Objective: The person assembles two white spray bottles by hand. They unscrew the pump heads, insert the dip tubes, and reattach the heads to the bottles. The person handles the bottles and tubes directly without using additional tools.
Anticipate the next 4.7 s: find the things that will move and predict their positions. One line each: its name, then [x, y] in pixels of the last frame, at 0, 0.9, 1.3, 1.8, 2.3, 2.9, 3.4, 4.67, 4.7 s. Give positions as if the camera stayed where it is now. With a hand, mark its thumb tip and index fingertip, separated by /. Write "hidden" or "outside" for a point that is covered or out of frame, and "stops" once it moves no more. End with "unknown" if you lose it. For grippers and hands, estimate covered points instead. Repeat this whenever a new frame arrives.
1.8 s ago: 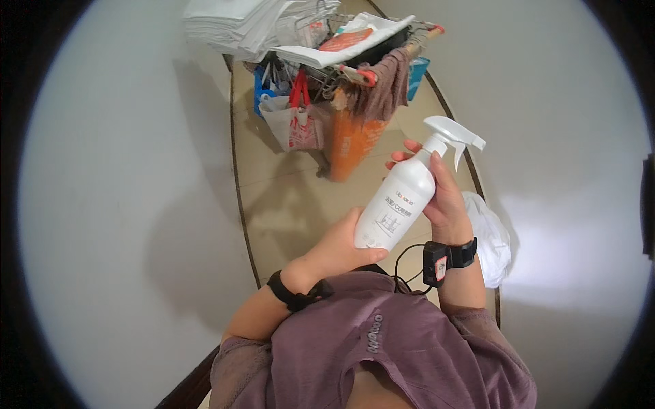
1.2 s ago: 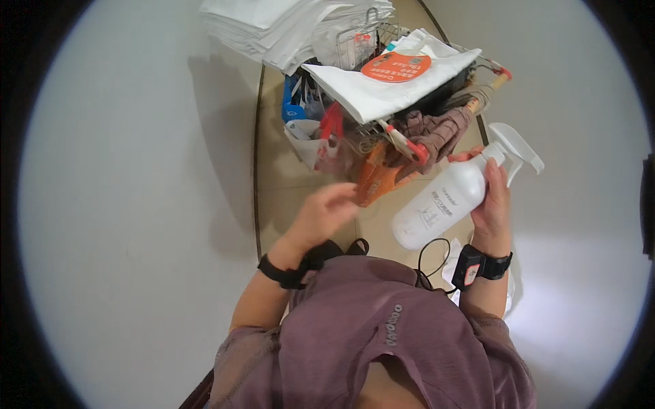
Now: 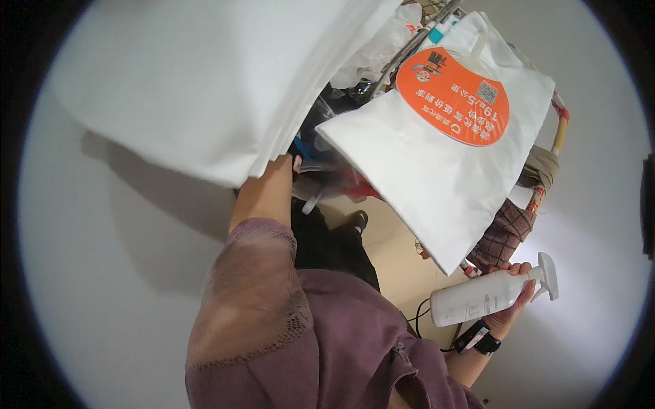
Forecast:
round white spray bottle: [477, 298] [493, 309] [492, 359] outside outside outside outside outside outside
white trigger spray head with dip tube: [545, 276] [556, 278] [558, 335] outside outside outside outside outside outside
white degreaser spray bottle with blue label: hidden hidden [291, 313] outside outside outside outside outside outside
left hand: [294, 131]/[287, 127] [266, 178]/[258, 161] [234, 355]/[231, 329] outside outside outside outside outside outside
right hand: [533, 281]/[521, 274] [543, 280]/[532, 277] [541, 338]/[530, 333] outside outside outside outside outside outside

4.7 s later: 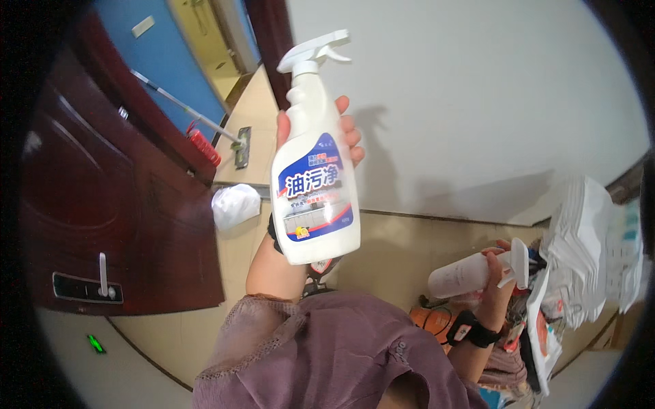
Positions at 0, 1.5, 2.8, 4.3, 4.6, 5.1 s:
round white spray bottle: [463, 276] [496, 117] [436, 19] [515, 38] [534, 51] [546, 61]
white trigger spray head with dip tube: [518, 263] [521, 108] [449, 18] [524, 41] [541, 54] [551, 63]
white degreaser spray bottle with blue label: [314, 167] [413, 74] [384, 7] [497, 29] [521, 42] [543, 60]
left hand: [275, 111]/[344, 101] [428, 39]/[420, 43] [393, 2]/[386, 1] [500, 26]/[502, 27] [523, 40]/[525, 40] [545, 55]/[547, 57]
right hand: [491, 256]/[499, 242] [500, 107]/[501, 100] [440, 15]/[441, 17] [520, 39]/[521, 41] [537, 52]/[538, 53] [549, 62]/[549, 63]

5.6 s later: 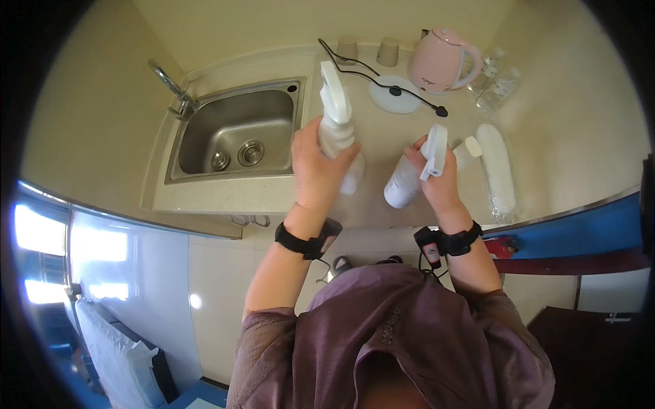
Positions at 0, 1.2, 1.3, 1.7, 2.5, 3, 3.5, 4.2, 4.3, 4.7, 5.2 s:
round white spray bottle: [405, 180] [459, 157] [468, 158] [474, 161] [475, 164] [474, 164] [469, 155] [463, 150] [467, 149] [463, 155] [459, 159]
white trigger spray head with dip tube: [436, 151] [452, 144] [463, 149] [466, 155] [471, 154] [477, 145] [473, 135] [470, 125] [471, 125] [469, 129] [471, 132]
white degreaser spray bottle with blue label: [341, 140] [362, 137] stops
left hand: [353, 148]/[325, 120] [450, 159]/[446, 139] [462, 163]/[461, 139] [480, 164]/[479, 147] [488, 164]/[469, 139] [489, 164]/[472, 137] [482, 162]/[468, 134] [484, 147]/[473, 129] [486, 150]/[475, 131] [486, 145]/[469, 131] [485, 155]/[472, 140]
right hand: [405, 151]/[417, 150] [460, 169]/[440, 139] [470, 174]/[446, 145] [469, 183]/[449, 149] [468, 176]/[465, 145] [469, 175]/[461, 149] [466, 169]/[456, 143] [460, 164]/[452, 135] [462, 163]/[458, 131] [457, 160]/[454, 135] [457, 165]/[454, 138]

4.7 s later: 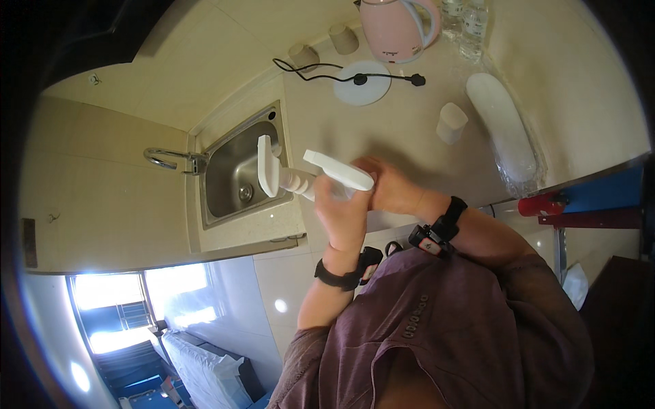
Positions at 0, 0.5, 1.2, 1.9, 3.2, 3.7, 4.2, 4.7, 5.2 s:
round white spray bottle: [363, 190] [356, 198] [362, 192] [362, 193] hidden [360, 193] [358, 194] [360, 193] [344, 221]
white trigger spray head with dip tube: [340, 172] [340, 177] [254, 179] [182, 209] [170, 221] [166, 229] [212, 203] [211, 217] [155, 248]
left hand: [370, 179]/[345, 172] [368, 195]/[347, 183] [270, 197]/[271, 178] [203, 223]/[199, 197] [192, 233]/[186, 202] [186, 243]/[180, 208] [244, 219]/[234, 196] [236, 228]/[233, 201] [163, 259]/[168, 228]

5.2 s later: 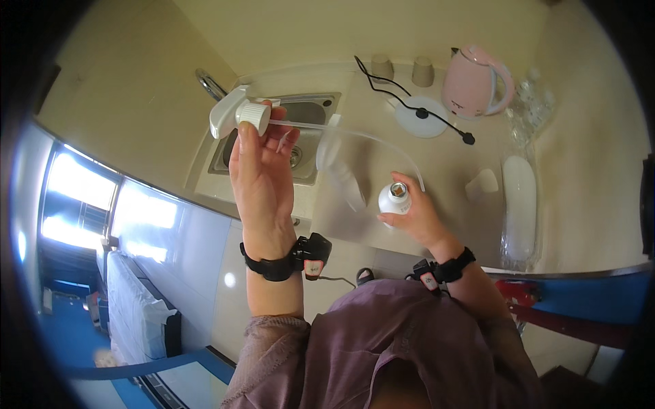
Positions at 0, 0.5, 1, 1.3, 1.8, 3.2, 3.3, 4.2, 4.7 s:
round white spray bottle: [394, 201] [390, 212] [385, 215] stops
white trigger spray head with dip tube: [235, 112] [223, 157] [199, 178] [159, 208] [185, 210] [197, 184] [200, 181] [224, 172] [233, 181]
left hand: [240, 127]/[262, 103] [210, 168]/[229, 149] [194, 190]/[210, 170] [159, 233]/[177, 199] [222, 255]/[208, 191] [199, 196]/[202, 173] [201, 192]/[205, 171] [227, 181]/[237, 167] [233, 195]/[232, 178]
right hand: [382, 217]/[394, 176] [370, 232]/[380, 180] [391, 205]/[395, 182] [291, 264]/[289, 237] [181, 251]/[191, 224] [232, 183]/[208, 173] [238, 176]/[212, 172] [262, 165]/[238, 162] [229, 183]/[222, 156]

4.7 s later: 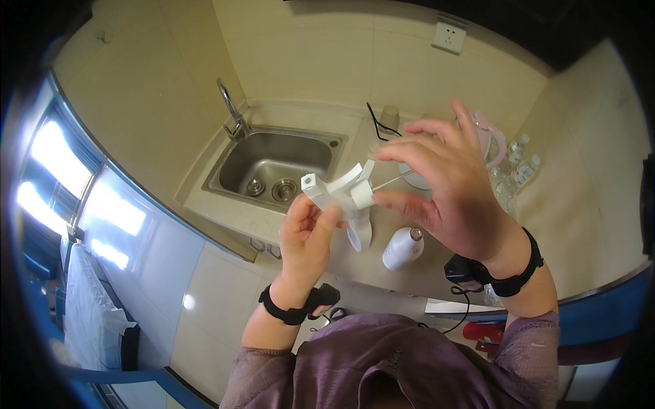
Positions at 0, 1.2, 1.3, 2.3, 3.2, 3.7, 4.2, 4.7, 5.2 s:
white trigger spray head with dip tube: [337, 194] [365, 224] [368, 224] [445, 204] [448, 192] [440, 194] [422, 197] stops
left hand: [336, 208]/[333, 191] [383, 221]/[367, 182] [386, 222]/[371, 182] [446, 207]/[439, 184] [453, 191]/[439, 168] [424, 204]/[418, 161] [408, 200]/[407, 175] [406, 192]/[403, 174] [388, 180]/[394, 176]
right hand: [383, 193]/[389, 165] [386, 230]/[391, 217] [387, 232]/[392, 217] [465, 186]/[461, 177] [446, 197]/[457, 166] [430, 204]/[430, 176] [416, 207]/[412, 191] [417, 207]/[412, 187] [419, 205]/[412, 184]

